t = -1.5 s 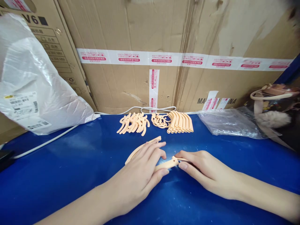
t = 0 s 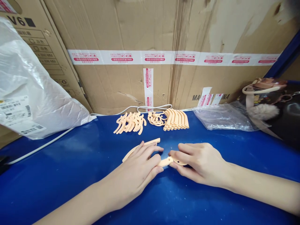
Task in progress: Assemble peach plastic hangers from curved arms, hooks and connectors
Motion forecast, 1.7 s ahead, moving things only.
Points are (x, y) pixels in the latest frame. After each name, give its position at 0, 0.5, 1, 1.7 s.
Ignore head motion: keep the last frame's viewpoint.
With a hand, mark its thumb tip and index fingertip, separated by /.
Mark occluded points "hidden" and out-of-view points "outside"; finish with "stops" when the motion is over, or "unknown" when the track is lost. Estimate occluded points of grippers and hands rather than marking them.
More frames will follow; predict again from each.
partly assembled peach plastic hanger: (162, 163) (156, 167) (151, 181) (161, 178)
small curved peach plastic connector: (180, 162) (180, 166) (163, 164) (169, 161)
left hand: (161, 167)/(166, 165) (157, 161)/(160, 164) (150, 158)/(157, 148) (150, 164)/(170, 158)
right hand: (174, 163)/(171, 158) (177, 173)/(175, 168) (182, 180)/(176, 185) (182, 157)/(175, 160)

